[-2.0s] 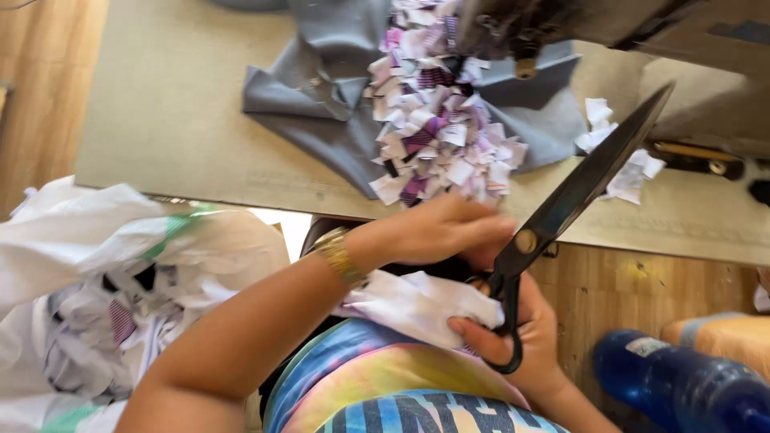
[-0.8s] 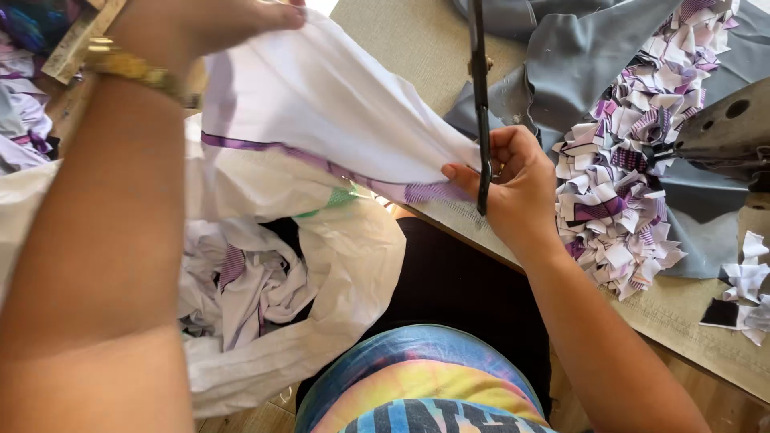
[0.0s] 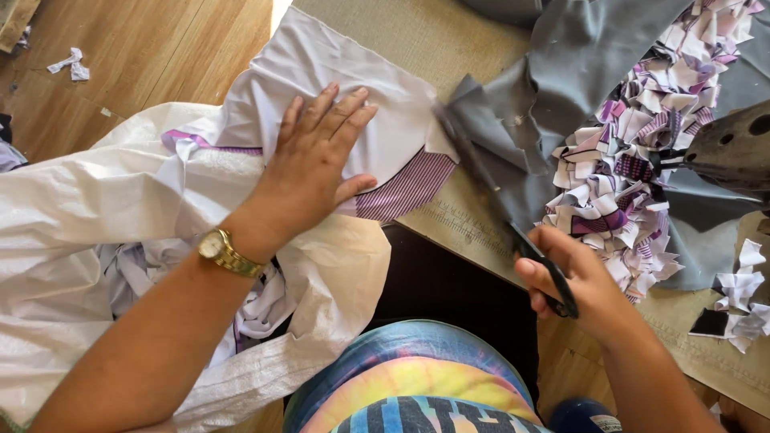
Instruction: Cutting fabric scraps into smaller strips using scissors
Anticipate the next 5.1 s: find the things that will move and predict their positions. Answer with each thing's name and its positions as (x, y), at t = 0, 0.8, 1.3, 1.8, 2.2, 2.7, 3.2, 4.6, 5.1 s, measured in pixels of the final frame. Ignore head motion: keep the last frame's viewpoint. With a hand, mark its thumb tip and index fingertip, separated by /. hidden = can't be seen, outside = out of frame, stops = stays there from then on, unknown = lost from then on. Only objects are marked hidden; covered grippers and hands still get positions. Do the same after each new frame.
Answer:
large black scissors: (505, 216) (493, 264) (488, 249) (477, 227) (513, 237) (481, 278) (437, 255) (444, 230) (490, 276)
large white fabric scrap with purple border: (337, 120) (320, 124) (318, 123) (323, 119) (340, 106) (330, 110) (324, 131) (193, 128) (233, 285)
left hand: (373, 179)/(370, 103) (338, 202)/(432, 127) (336, 202)/(434, 128) (344, 208)/(434, 122) (394, 151)/(387, 16) (371, 186)/(373, 71) (386, 207)/(334, 89) (158, 154)/(145, 145) (343, 222)/(362, 185)
right hand: (515, 273)/(524, 271) (517, 331)/(527, 321) (508, 305)/(530, 299) (486, 270)/(512, 267) (527, 293)/(538, 291) (498, 330)/(497, 333) (437, 312)/(461, 314) (444, 270)/(471, 282) (492, 337)/(510, 341)

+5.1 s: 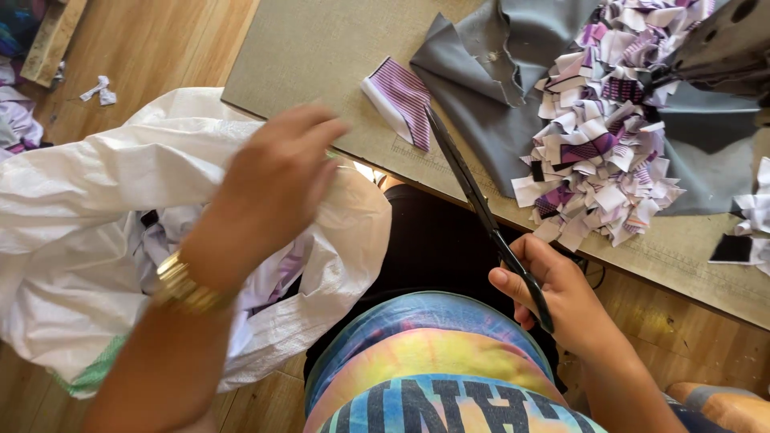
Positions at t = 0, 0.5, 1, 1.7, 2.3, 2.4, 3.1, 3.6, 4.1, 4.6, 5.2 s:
large black scissors: (485, 216) (481, 233) (462, 216) (455, 195) (489, 221) (478, 223) (462, 210) (435, 185) (477, 220) (433, 202) (420, 179)
purple striped fabric piece: (399, 101) (392, 130) (376, 126) (376, 121) (367, 109) (373, 111) (378, 119) (377, 120) (369, 114) stops
left hand: (329, 165)/(343, 128) (390, 189)/(390, 132) (373, 197)/(381, 132) (375, 195)/(372, 140) (373, 191)/(371, 126) (373, 193)/(375, 130) (367, 198)/(371, 139) (365, 201)/(370, 143) (369, 195)/(362, 134) (367, 197)/(365, 140) (364, 202)/(369, 140)
right hand: (492, 274)/(511, 279) (490, 288)/(503, 293) (471, 273)/(488, 272) (463, 244)/(488, 244) (505, 272)/(516, 276) (498, 278)/(510, 280) (472, 263)/(497, 263) (441, 233)/(473, 236) (492, 282)/(505, 283) (442, 254)/(467, 254) (423, 228)/(447, 233)

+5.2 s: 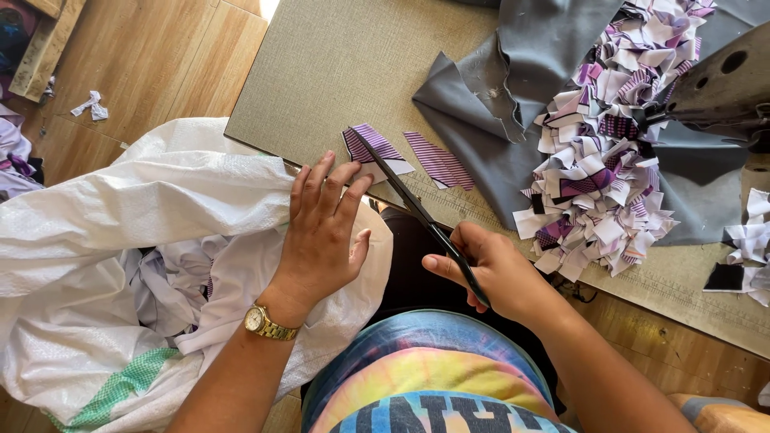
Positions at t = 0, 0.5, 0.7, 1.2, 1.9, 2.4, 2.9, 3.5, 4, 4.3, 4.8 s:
large black scissors: (421, 214) (507, 247) (532, 259) (644, 334) (656, 311) (515, 270) (482, 259) (478, 260) (483, 262) (485, 274) (439, 255)
large white fabric scrap with purple border: (243, 279) (243, 279) (243, 279) (243, 279) (243, 279) (209, 306) (125, 309) hidden hidden hidden hidden
purple striped fabric piece: (375, 152) (419, 156) (421, 156) (610, 197) outside hidden hidden hidden hidden hidden hidden
white fabric scrap with black and purple patches: hidden hidden hidden hidden hidden hidden hidden (179, 340) (179, 340) (205, 324) outside
left hand: (365, 235)/(371, 177) (429, 218)/(424, 172) (455, 189)/(446, 160) (551, 185)/(579, 180) (493, 279)/(502, 277) (172, 311)/(174, 304) (78, 259)/(69, 303) (175, 299)/(163, 305) (105, 316)/(116, 322) (193, 309)/(190, 307) outside
right hand: (425, 264)/(449, 267) (515, 297)/(525, 310) (543, 320)/(545, 327) (668, 432)/(635, 413) (663, 392)/(643, 381) (535, 342)/(542, 333) (495, 335)/(504, 329) (495, 335)/(504, 328) (498, 336)/(509, 332) (503, 346)/(514, 337) (439, 356)/(455, 322)

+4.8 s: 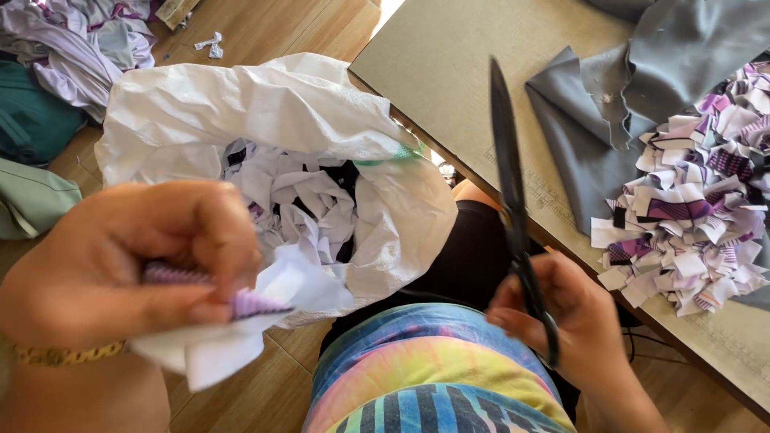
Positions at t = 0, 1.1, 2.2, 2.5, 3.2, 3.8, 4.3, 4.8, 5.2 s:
large black scissors: (515, 223) (555, 68) (584, 275) (575, 249) (553, 209) (521, 183) (500, 170) (491, 164) (534, 236)
white fabric scrap with black and purple patches: (235, 310) (378, 153) (396, 131) (393, 130) (385, 128) (381, 129) (389, 122) (359, 144) (325, 130)
left hand: (217, 308)/(209, 296) (336, 122)/(359, 110) (458, 172)/(482, 151) (448, 163)/(479, 156) (432, 173)/(484, 164) (437, 170)/(484, 164) (451, 168)/(480, 164) (382, 185)/(397, 187) (401, 185)/(421, 160)
right hand: (486, 316)/(511, 291) (544, 160)/(577, 139) (599, 316)/(586, 324) (597, 289)/(586, 292) (578, 254)/(608, 257) (540, 234)/(572, 234) (515, 213)/(534, 218) (501, 210)/(522, 215) (553, 286)/(559, 294)

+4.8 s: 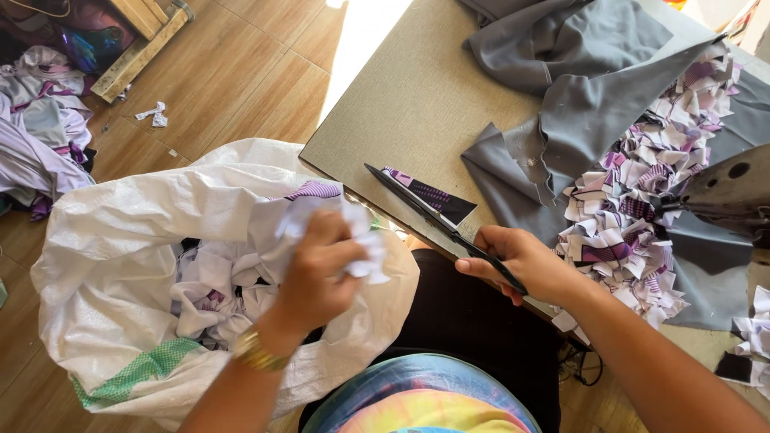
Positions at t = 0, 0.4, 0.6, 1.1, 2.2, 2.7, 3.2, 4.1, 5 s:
large black scissors: (445, 229) (495, 289) (515, 304) (473, 297) (581, 333) (668, 424) (687, 361) (501, 290) (460, 254)
white fabric scrap with black and purple patches: (319, 226) (283, 220) (283, 220) (283, 220) (283, 220) (283, 220) (283, 220) hidden hidden
black and purple fabric piece: (431, 198) (431, 198) (441, 201) (437, 197) (503, 230) (581, 271) hidden hidden hidden
white fabric scrap with purple striped end: hidden hidden hidden hidden hidden hidden hidden (257, 274) (170, 302)
left hand: (347, 264)/(361, 265) (365, 267)/(381, 241) (416, 242)/(429, 210) (423, 256)/(425, 218) (478, 216)/(486, 207) (602, 267)/(607, 262) (555, 318)/(579, 305) (291, 329)/(292, 312) (160, 268)/(163, 300)
right hand: (461, 272)/(481, 272) (520, 338)/(526, 341) (537, 360)/(545, 366) (486, 347)/(500, 356) (596, 399)/(592, 407) outside outside (521, 362)/(527, 352) (465, 346)/(479, 317)

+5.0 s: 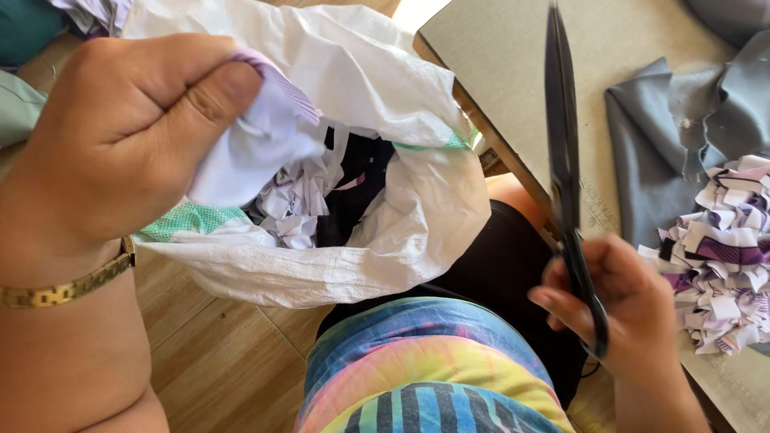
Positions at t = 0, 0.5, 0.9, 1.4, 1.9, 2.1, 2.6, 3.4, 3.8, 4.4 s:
large black scissors: (565, 198) (590, 30) outside outside (609, 92) (631, 89) (598, 263) (576, 229) (571, 250) (530, 201)
white fabric scrap with purple striped end: (259, 132) (419, 120) (686, 11) (559, 145) (516, 99) (511, 92) stops
left hand: (260, 84)/(250, 128) (412, 135)/(396, 69) (672, 52)/(694, 28) (568, 151)/(577, 128) (513, 48)/(530, 36) (510, 79)/(537, 63) (501, 142)/(541, 71) (499, 152)/(542, 79) (506, 119)/(516, 53) (506, 132)/(500, 47)
right hand: (533, 296)/(559, 272) (487, 165)/(547, 109) outside (696, 187)/(745, 170) (590, 172)/(625, 157) (587, 177)/(631, 162) (606, 316)/(605, 317) (572, 271)/(610, 282) (576, 302)/(570, 300) (515, 248)/(528, 264)

